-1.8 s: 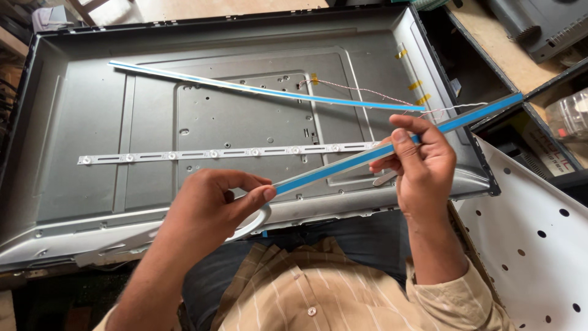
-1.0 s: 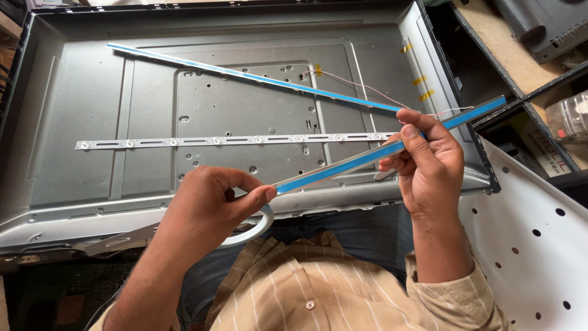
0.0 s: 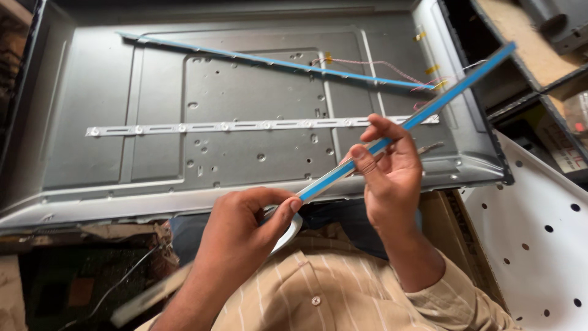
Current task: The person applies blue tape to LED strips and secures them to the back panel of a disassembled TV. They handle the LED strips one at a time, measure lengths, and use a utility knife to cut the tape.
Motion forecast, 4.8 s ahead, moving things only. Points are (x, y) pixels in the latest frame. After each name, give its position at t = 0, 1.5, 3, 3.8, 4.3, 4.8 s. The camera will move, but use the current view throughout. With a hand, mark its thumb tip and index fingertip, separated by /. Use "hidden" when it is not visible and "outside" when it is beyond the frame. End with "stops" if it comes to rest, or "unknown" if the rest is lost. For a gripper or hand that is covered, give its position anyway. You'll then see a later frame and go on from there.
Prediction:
LED strip with blue tape: (322, 184) (313, 199) (335, 181) (330, 182) (312, 192) (312, 197)
roll of blue tape: (280, 232) (192, 309) (198, 304) (196, 319) (187, 325) outside
left hand: (295, 205)/(293, 202) (213, 277)/(214, 277) (201, 278)/(203, 274) (186, 294)/(172, 302) (175, 298)/(153, 308) (179, 319)/(159, 330)
right hand: (355, 149)/(369, 121) (388, 129)/(398, 105) (393, 126)/(401, 107) (392, 124)/(401, 106) (349, 174)/(353, 156) (197, 317)/(204, 297)

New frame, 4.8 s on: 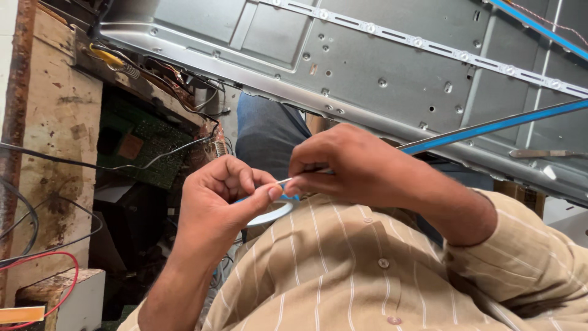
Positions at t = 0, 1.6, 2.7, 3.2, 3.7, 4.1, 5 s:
LED strip with blue tape: (492, 126) (400, 138) hidden (420, 118) (405, 117) (367, 131) (302, 150)
roll of blue tape: (266, 210) (194, 199) hidden (225, 205) (224, 211) (221, 218) (205, 217)
metal scalpel knife: (547, 154) (547, 154) (547, 154) (479, 164) (392, 177) (301, 191) (255, 218)
left hand: (271, 190)/(252, 191) (185, 164)/(171, 165) unknown
right hand: (293, 195)/(301, 182) (489, 122)/(486, 123) outside (537, 156)/(537, 147) unknown

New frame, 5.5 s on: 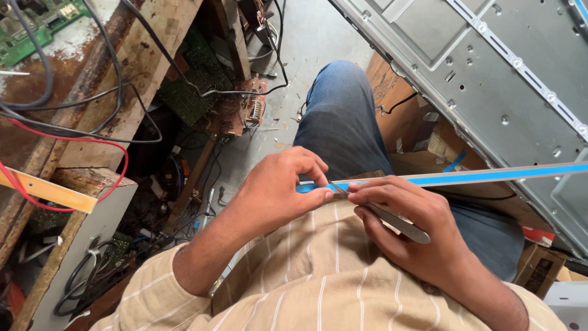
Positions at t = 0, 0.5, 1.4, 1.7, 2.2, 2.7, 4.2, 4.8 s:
LED strip with blue tape: (487, 176) (481, 177) (474, 176) (475, 177) (472, 173) (484, 166) (507, 170) (528, 169)
roll of blue tape: (307, 188) (299, 188) (294, 189) (292, 187) (286, 185) (284, 180) (276, 138) (317, 171)
metal scalpel knife: (386, 216) (378, 218) (372, 218) (373, 218) (370, 216) (359, 212) (381, 208) (400, 204)
left hand: (330, 194)/(322, 191) (322, 194)/(314, 190) (317, 195)/(312, 190) (316, 193)/(309, 189) (309, 189)/(304, 184) (305, 185)/(299, 179) (286, 149)/(284, 133) (321, 173)/(316, 136)
right hand: (361, 213)/(357, 196) (357, 218)/(350, 199) (348, 219)/(340, 200) (351, 220)/(343, 204) (347, 215)/(341, 198) (339, 214)/(330, 195) (361, 208)/(350, 192) (374, 201)/(367, 185)

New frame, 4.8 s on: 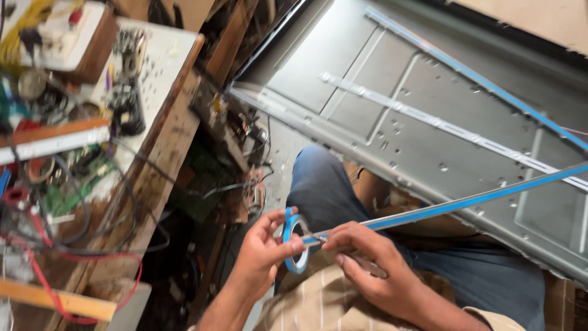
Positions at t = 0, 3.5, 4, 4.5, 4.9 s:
LED strip with blue tape: (459, 204) (436, 110) stops
slotted LED strip: (464, 134) (403, 163) (416, 166) stops
roll of blue tape: (296, 243) hidden (367, 241) (566, 267) outside
metal scalpel knife: (356, 258) (491, 162) (482, 211) outside outside
right hand: (341, 260)/(331, 247) (495, 187)/(493, 188) (482, 255)/(486, 234) outside outside

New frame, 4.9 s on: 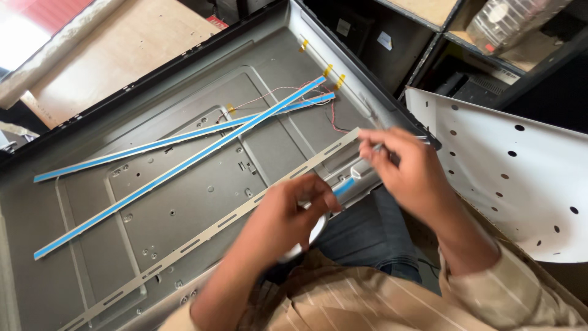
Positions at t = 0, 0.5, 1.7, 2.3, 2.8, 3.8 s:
slotted LED strip: (221, 225) (200, 235) (192, 235) stops
roll of blue tape: (303, 234) (308, 176) (309, 180) (306, 183) (307, 181) (314, 181)
metal scalpel knife: (418, 139) hidden (372, 143) (373, 145) stops
left hand: (332, 199)/(331, 200) (340, 142)/(338, 152) (335, 144)/(336, 153) (331, 147)/(331, 155) (342, 142)/(331, 157) (342, 139)/(337, 154)
right hand: (364, 155)/(361, 141) (354, 136)/(354, 129) (358, 132)/(348, 125) stops

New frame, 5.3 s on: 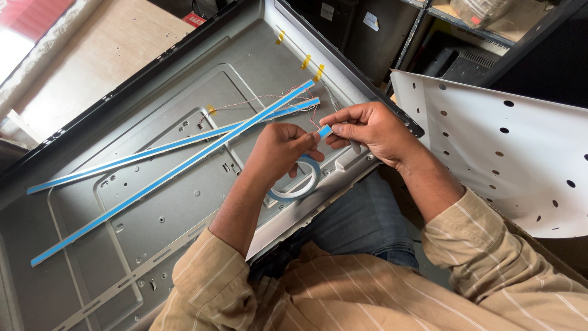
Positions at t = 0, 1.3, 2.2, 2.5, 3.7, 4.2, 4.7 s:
slotted LED strip: (193, 234) (200, 220) (191, 237) (190, 238) (200, 229) (199, 227) (200, 221)
roll of blue tape: (294, 177) (284, 188) (267, 196) (273, 193) (281, 176) (279, 179) (272, 186)
metal scalpel knife: (352, 139) (359, 134) (349, 126) (345, 118) (323, 140) (316, 148) (311, 149)
left hand: (318, 134)/(315, 148) (310, 143)/(307, 156) (292, 161)/(285, 171) (294, 161)/(286, 168) (290, 145)/(285, 150) (288, 149)/(285, 156) (278, 155)/(276, 159)
right hand: (335, 127)/(325, 121) (339, 119)/(333, 116) (334, 120)/(327, 119) (333, 121)/(328, 117) (317, 118)/(306, 128) (306, 129)/(298, 135) (300, 137)/(296, 135)

